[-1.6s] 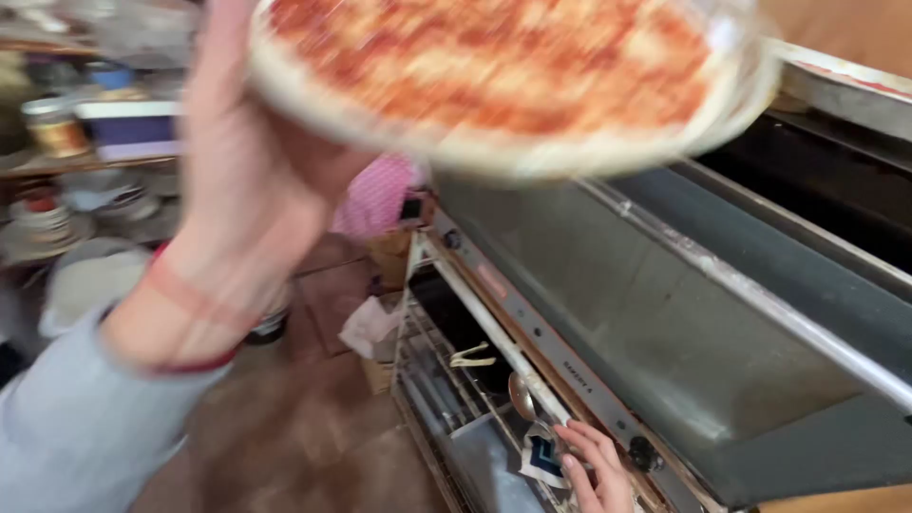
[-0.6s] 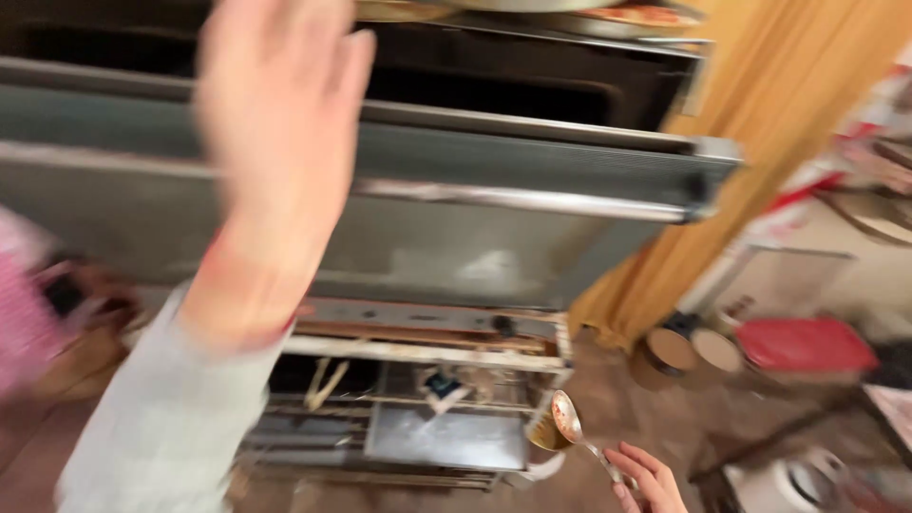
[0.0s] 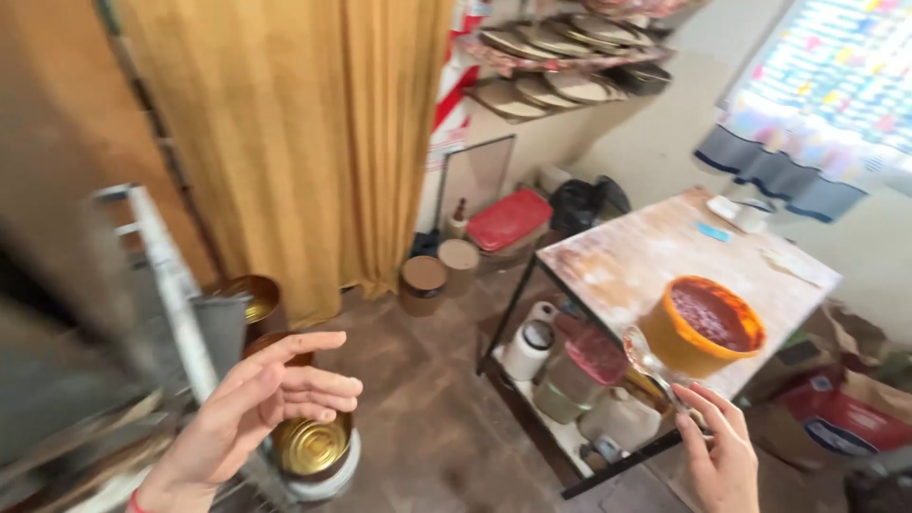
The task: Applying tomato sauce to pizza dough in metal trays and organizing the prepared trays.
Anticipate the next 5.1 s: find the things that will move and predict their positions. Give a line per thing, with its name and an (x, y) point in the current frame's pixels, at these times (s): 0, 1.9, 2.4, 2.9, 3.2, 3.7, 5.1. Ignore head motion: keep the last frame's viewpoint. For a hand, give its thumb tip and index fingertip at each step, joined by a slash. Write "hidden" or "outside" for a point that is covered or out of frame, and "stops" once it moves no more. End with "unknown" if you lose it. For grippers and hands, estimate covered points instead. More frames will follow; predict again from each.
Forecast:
round metal tray of pizza dough: hidden (596, 169) (603, 176) (686, 253) (678, 326) (697, 347) (683, 350)
metal spoon: (651, 368) hidden hidden (777, 403) (741, 320) (717, 284) (699, 230)
left hand: (274, 363)/(336, 340) (624, 172)/(630, 180) (631, 188)/(632, 190) (653, 275)/(663, 277) (623, 317)/(644, 332) (635, 344)/(651, 357) (613, 347)/(635, 360)

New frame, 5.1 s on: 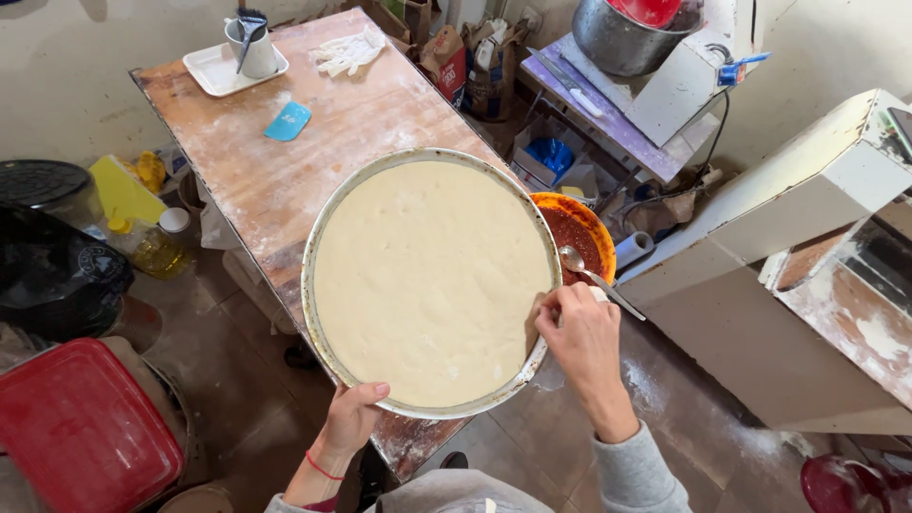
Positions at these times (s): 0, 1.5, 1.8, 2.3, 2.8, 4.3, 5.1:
round metal tray of pizza dough: (432, 282) (453, 274) (446, 293) (432, 272) (442, 273) (354, 323) (393, 317)
metal spoon: (593, 278) (593, 278) (593, 278) (593, 278) (593, 278) (596, 251) (584, 265)
left hand: (380, 388)/(390, 343) (391, 377)/(422, 334) (342, 346)/(374, 314) (370, 365)/(384, 322) (377, 367)/(394, 327) (239, 389)/(280, 348) (268, 360)/(318, 326)
right hand: (543, 310)/(550, 308) (577, 316)/(579, 283) (586, 296)/(589, 264) (537, 326)/(545, 321) (571, 322)/(556, 304) (610, 274)/(604, 257) (601, 289)/(597, 266)

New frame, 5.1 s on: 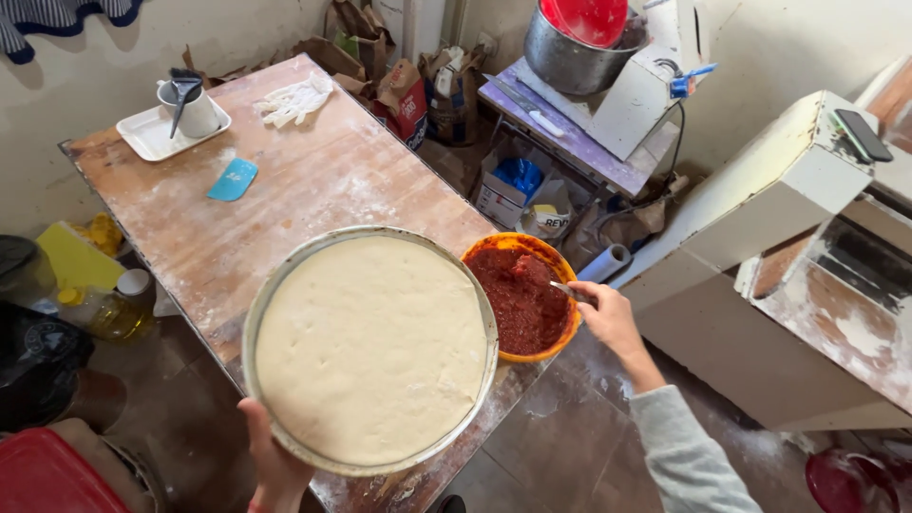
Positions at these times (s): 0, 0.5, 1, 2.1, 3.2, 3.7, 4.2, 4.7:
round metal tray of pizza dough: (372, 349) (493, 327) (508, 344) (501, 305) (528, 321) (503, 318) (390, 288) (311, 328)
metal spoon: (553, 284) (503, 300) (494, 281) (503, 375) (449, 299) (530, 266) (583, 268) (552, 253)
left hand: (243, 406)/(297, 365) (373, 337)/(418, 313) (378, 342)/(431, 318) (357, 256)/(425, 251) (394, 241)/(453, 244) (361, 238)/(433, 247) (240, 279)/(305, 254) (148, 375)/(210, 317)
right hand: (581, 303)/(575, 280) (547, 305)/(530, 280) (553, 292)/(530, 272) (567, 319)/(534, 301) (530, 276)/(493, 270) (600, 268)/(567, 250) (646, 286)/(607, 271) (563, 274)/(564, 270)

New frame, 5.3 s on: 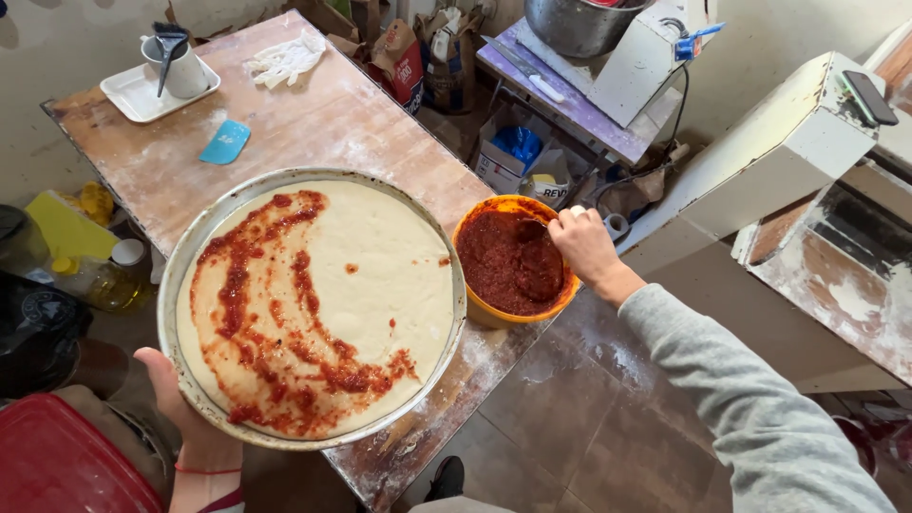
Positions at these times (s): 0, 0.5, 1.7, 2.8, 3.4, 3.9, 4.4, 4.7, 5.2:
round metal tray of pizza dough: hidden hidden (332, 302) (334, 298) (347, 297) (379, 300) (411, 338) (425, 357) (402, 324)
metal spoon: (540, 225) (540, 282) (557, 261) (552, 247) (549, 275) (578, 252) (527, 283) (508, 233) (514, 251)
right hand: (561, 239)/(557, 235) (557, 281)/(544, 278) (568, 266)/(573, 267) (582, 262)/(570, 257) (573, 285)/(566, 272) (620, 273)/(612, 253) (605, 268)/(576, 263) (565, 218)/(539, 211) (587, 239)/(542, 235)

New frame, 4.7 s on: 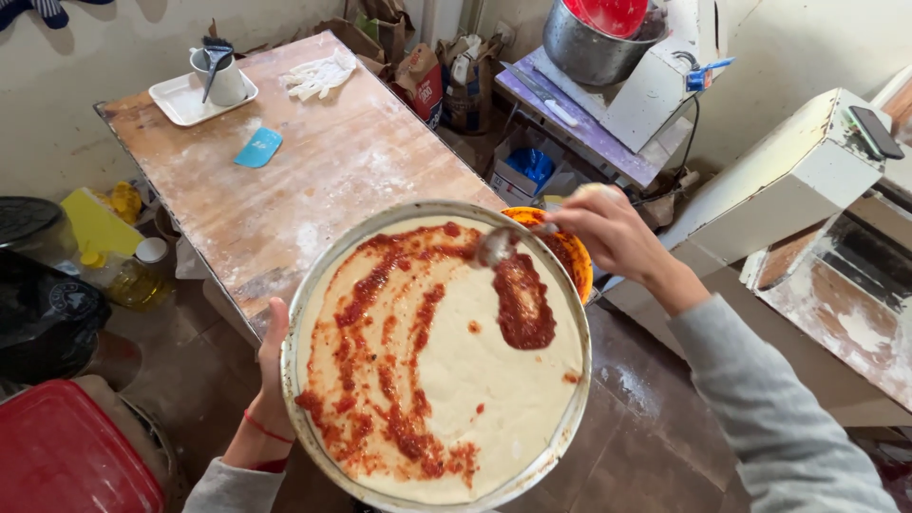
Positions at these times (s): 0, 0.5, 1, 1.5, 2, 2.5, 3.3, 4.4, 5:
round metal tray of pizza dough: (436, 356) (414, 323) (398, 272) (411, 288) (432, 311) (445, 307) (464, 305) (473, 328) (725, 428)
metal spoon: (519, 238) (524, 256) (512, 320) (503, 309) (517, 226) (505, 266) (505, 253) (579, 274) outside
left hand: (273, 299)/(347, 286) (242, 302)/(319, 275) (234, 292)/(301, 250) (247, 283)/(323, 255) (271, 272)/(348, 261) (289, 258)/(367, 252) (317, 250)/(395, 247) (334, 276)/(411, 271) (655, 326)/(672, 277)
right hand: (574, 225)/(549, 218) (595, 246)/(552, 240) (569, 341)/(551, 318) (568, 306)/(541, 291) (573, 254)/(551, 223) (569, 272)/(541, 259) (573, 274)/(539, 249) (633, 299)/(616, 279) outside

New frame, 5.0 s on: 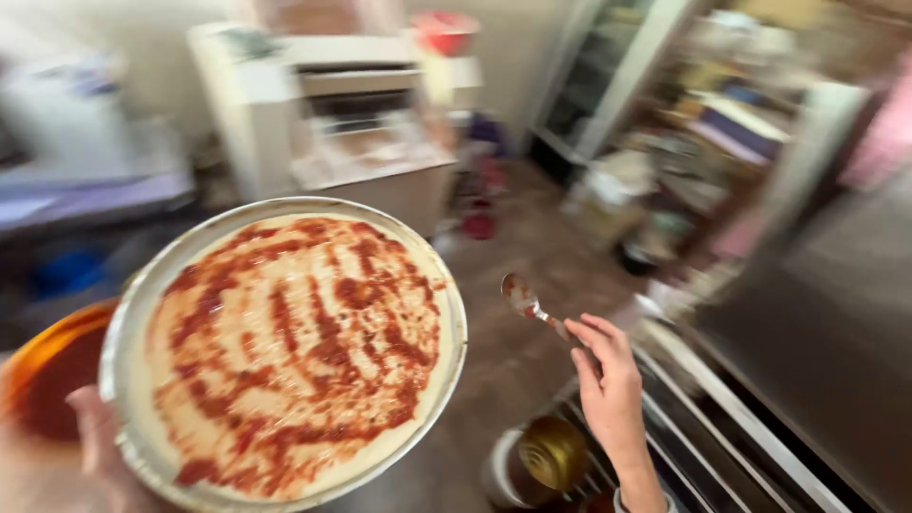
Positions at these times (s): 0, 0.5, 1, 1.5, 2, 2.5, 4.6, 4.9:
round metal tray of pizza dough: (285, 353) outside outside outside hidden hidden hidden hidden
metal spoon: (536, 309) (873, 512) outside outside (767, 457) (347, 321) hidden (168, 266)
left hand: (101, 377)/(146, 306) outside outside outside (711, 325)/(722, 320) outside unknown
right hand: (576, 350)/(573, 323) outside outside outside outside/(815, 489) (411, 321)/(393, 306) unknown

